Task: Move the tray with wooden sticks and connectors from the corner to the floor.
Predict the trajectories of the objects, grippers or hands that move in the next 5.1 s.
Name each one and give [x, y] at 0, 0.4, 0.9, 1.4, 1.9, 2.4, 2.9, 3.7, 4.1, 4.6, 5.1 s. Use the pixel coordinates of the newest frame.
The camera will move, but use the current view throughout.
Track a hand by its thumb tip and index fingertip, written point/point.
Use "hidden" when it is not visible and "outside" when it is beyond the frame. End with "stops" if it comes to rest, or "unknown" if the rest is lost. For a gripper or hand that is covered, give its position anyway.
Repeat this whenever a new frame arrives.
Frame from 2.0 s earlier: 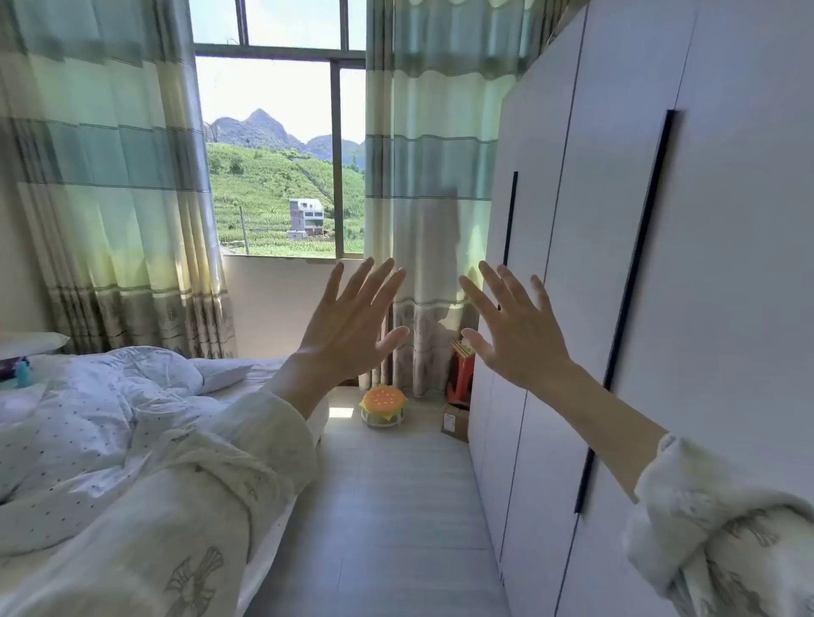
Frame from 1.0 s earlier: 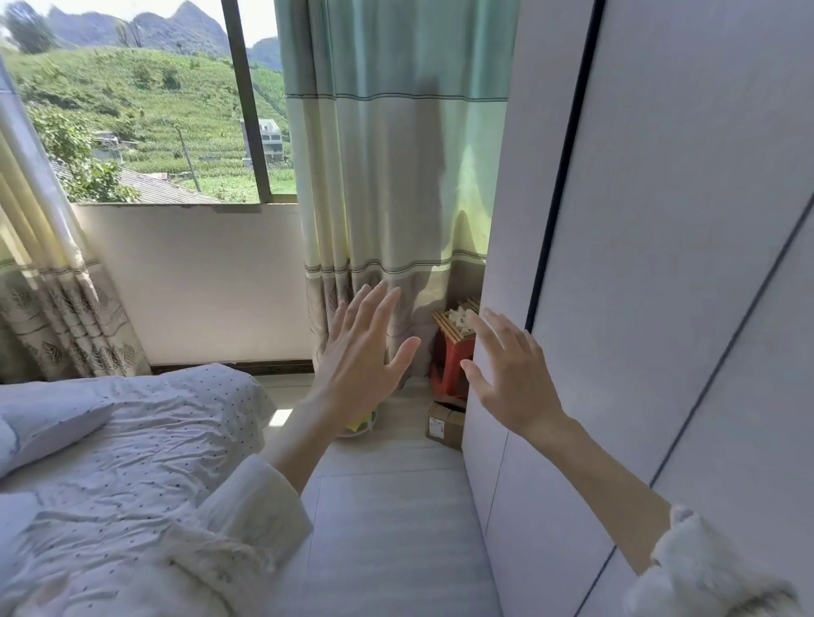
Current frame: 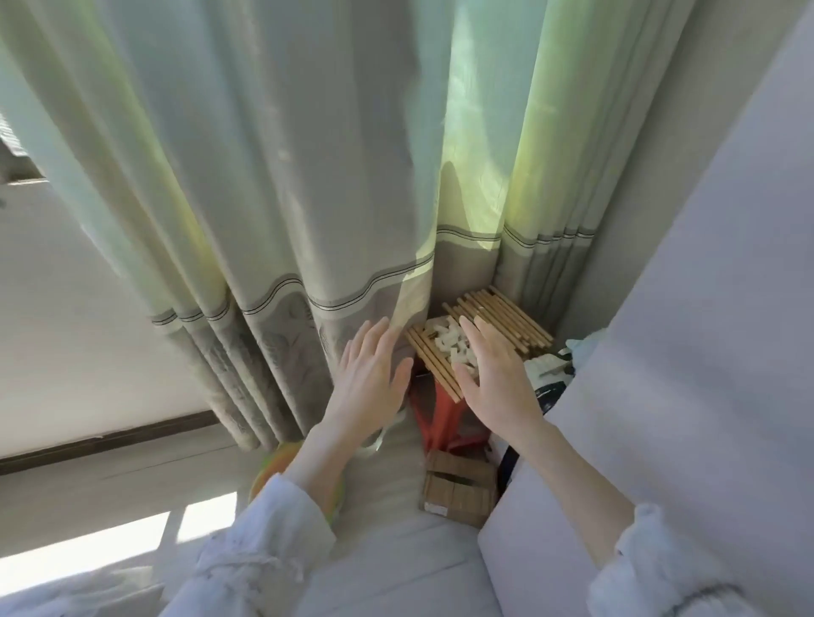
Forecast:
slatted wooden tray: [478, 338] [478, 338] [478, 338] [467, 340] [472, 337] [467, 341] [457, 336] [452, 343] [448, 337] [427, 330] [399, 369]
bundle of wooden sticks: [502, 319] [502, 319] [502, 319] [487, 325] [490, 327] [487, 330] [478, 326] [471, 334] [467, 331] [447, 328] [424, 379]
small teal mallet: hidden hidden [475, 309] [481, 331] [477, 330] [471, 334] [460, 330] [456, 338] [451, 332] [427, 327] [406, 365]
left hand: [404, 355]/[395, 319] [423, 303]/[418, 286] [440, 314]/[441, 318] [427, 347]/[425, 357] [424, 341]/[434, 340] [414, 338]/[424, 339] [402, 332]/[413, 333] [398, 337]/[407, 344] [392, 327]/[401, 336] [366, 321]/[372, 321] [352, 329]/[358, 330]
right hand: [455, 358]/[463, 314] [460, 296]/[469, 276] [497, 308]/[502, 299] [518, 315]/[524, 316] [520, 312]/[523, 322] [518, 315]/[517, 329] [511, 311]/[507, 327] [506, 324]/[497, 332] [502, 320]/[493, 328] [491, 327]/[478, 332] [476, 397]/[460, 390]

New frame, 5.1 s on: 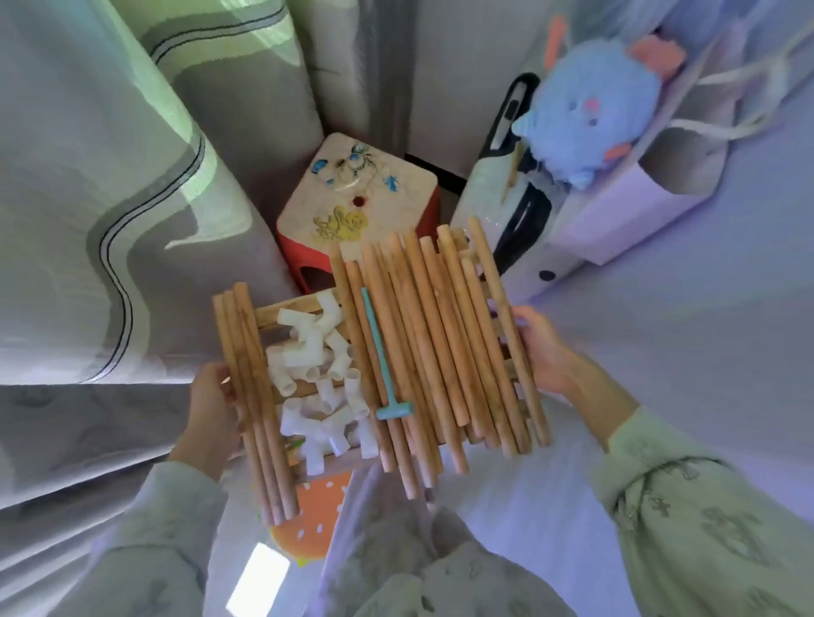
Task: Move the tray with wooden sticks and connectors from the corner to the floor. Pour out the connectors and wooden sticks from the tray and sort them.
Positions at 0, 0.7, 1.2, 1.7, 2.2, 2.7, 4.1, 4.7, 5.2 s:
slatted wooden tray: [379, 371] [476, 456] [529, 553] [572, 615] [508, 566] [520, 571] stops
bundle of wooden sticks: [422, 350] [530, 471] [583, 595] outside [509, 600] [518, 602] stops
small teal mallet: [380, 355] [507, 469] [580, 593] outside [522, 584] [529, 583] [535, 582] stops
left hand: [234, 374]/[248, 372] [384, 366]/[385, 384] [485, 436]/[497, 463] [591, 514]/[591, 537] [540, 505]/[538, 516] [551, 516]/[549, 525] [503, 539]/[524, 547] [518, 540]/[530, 542] [537, 479]/[551, 465]
right hand: [499, 310]/[485, 326] [643, 496]/[626, 511] outside outside outside outside [500, 548]/[528, 557] [505, 553]/[522, 554] [508, 553]/[521, 546]

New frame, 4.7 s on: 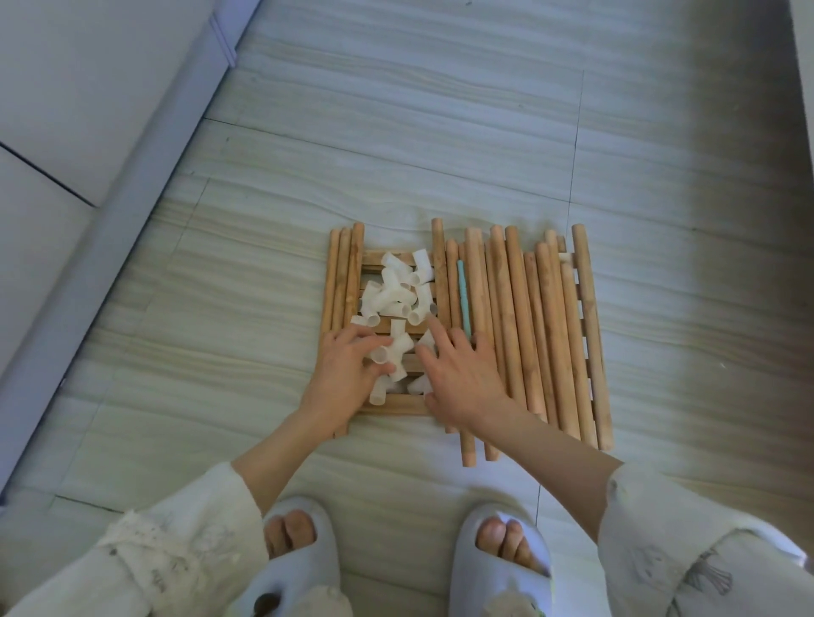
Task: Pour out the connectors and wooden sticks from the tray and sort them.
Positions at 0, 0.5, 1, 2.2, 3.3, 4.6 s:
white plastic connector: hidden [262, 316] [263, 231] stops
white plastic connector: hidden [224, 331] [154, 235] stops
left hand: [390, 360]/[391, 332] [254, 332]/[224, 303] [385, 391]/[376, 355] [298, 366]/[289, 316] [374, 317]/[368, 279] [244, 292]/[209, 275]
right hand: [426, 384]/[419, 344] [424, 376]/[407, 346] [417, 354]/[412, 315] [377, 332]/[387, 257] [384, 296]/[391, 279] [364, 250]/[366, 247]

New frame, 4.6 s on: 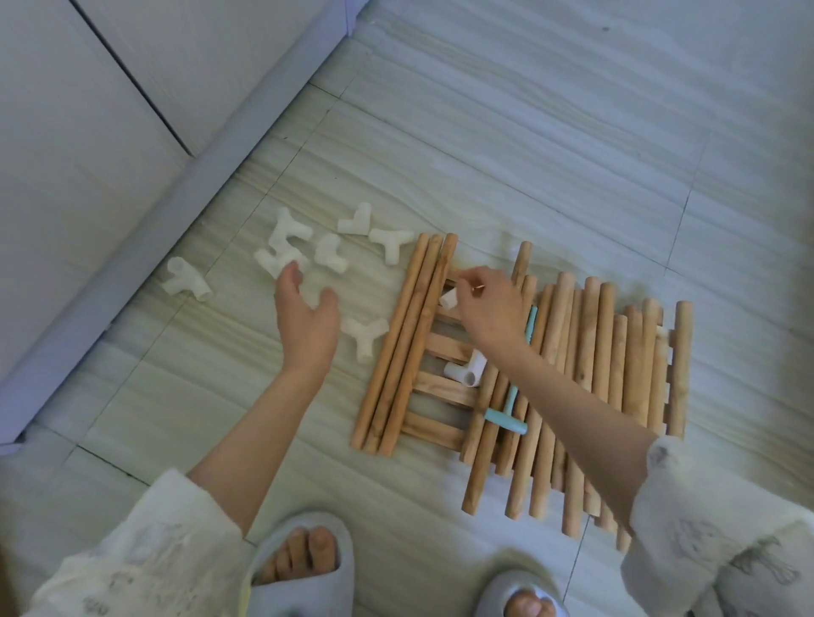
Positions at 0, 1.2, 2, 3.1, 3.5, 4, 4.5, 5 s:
bundle of wooden sticks: [570, 394] [570, 394] [570, 394] [570, 394] [570, 394] [570, 394] [510, 378] [514, 378]
small teal mallet: [518, 375] [518, 375] [518, 375] [427, 303] [198, 333] [156, 363] stops
white plastic connector: hidden [458, 347] [276, 299] stops
white plastic connector: hidden [496, 283] [330, 268] stops
white plastic connector: hidden [493, 313] [370, 287] stops
left hand: [326, 286]/[292, 257] [471, 346]/[456, 331] [330, 342]/[332, 325] [389, 343]/[400, 335] [211, 369]/[206, 360] [199, 393]/[161, 385] [441, 372]/[424, 321] [471, 378]/[452, 326]
right hand: [463, 274]/[460, 269] [487, 294]/[506, 270] [450, 324]/[438, 314] [487, 367]/[470, 364] [444, 363]/[439, 349] [451, 376]/[444, 358] [593, 382]/[617, 375] [576, 383]/[606, 383]

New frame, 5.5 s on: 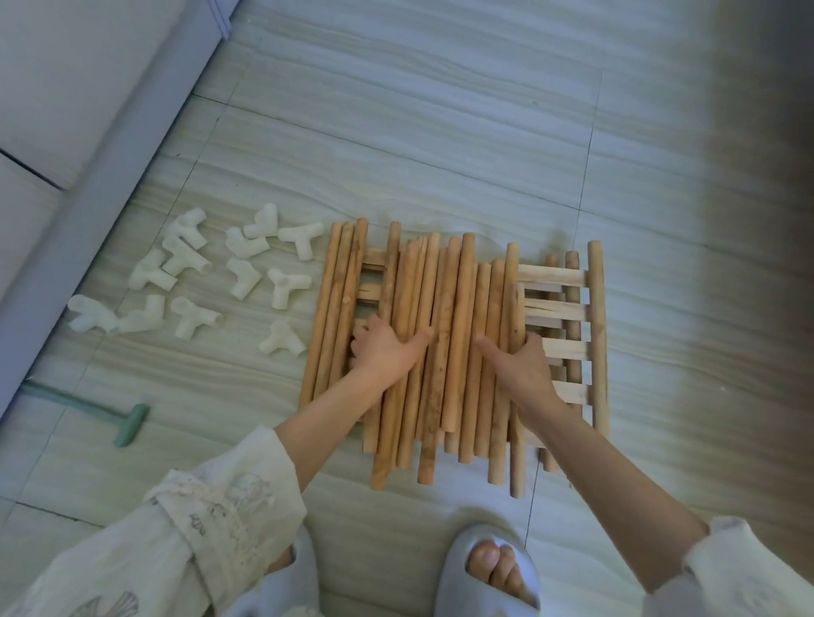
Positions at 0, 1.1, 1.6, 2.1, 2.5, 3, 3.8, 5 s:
bundle of wooden sticks: [448, 354] [311, 392] [61, 412] [123, 400] [123, 467] [39, 410] [118, 408] [138, 381]
left hand: [433, 329]/[373, 308] [319, 402]/[331, 358] [94, 484]/[92, 383] [170, 437]/[142, 381] [163, 501]/[127, 435] [128, 434]/[114, 398] [165, 441]/[123, 375] [176, 415]/[139, 360]
right hand: [476, 330]/[515, 329] [320, 350]/[316, 347] [93, 431]/[114, 368] [118, 399]/[142, 366] [134, 457]/[149, 444] [29, 418]/[66, 377] [79, 406]/[124, 373] [131, 385]/[148, 356]

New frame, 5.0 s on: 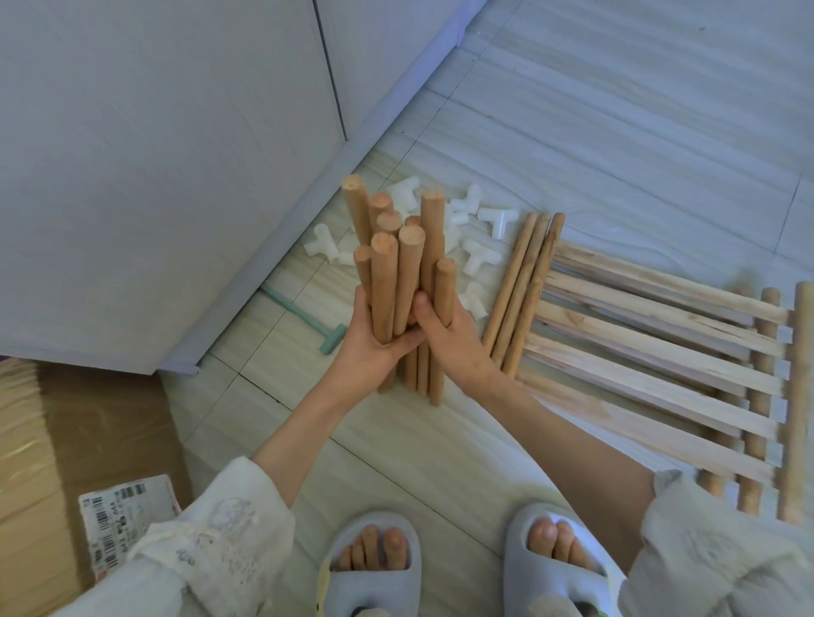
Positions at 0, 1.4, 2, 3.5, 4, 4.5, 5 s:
bundle of wooden sticks: [406, 293] [372, 376] [369, 382] [374, 379] [338, 363] [315, 350] [315, 363]
left hand: [424, 329]/[398, 278] [385, 358]/[347, 320] [356, 355]/[342, 332] [393, 313]/[379, 281] [331, 355]/[320, 318] [315, 339]/[306, 305] [437, 386]/[436, 351]
right hand: [408, 292]/[404, 278] [408, 353]/[384, 358] [426, 379]/[423, 376] [422, 385]/[410, 378] [383, 377]/[368, 374] [372, 358]/[366, 363] [529, 406]/[517, 417]

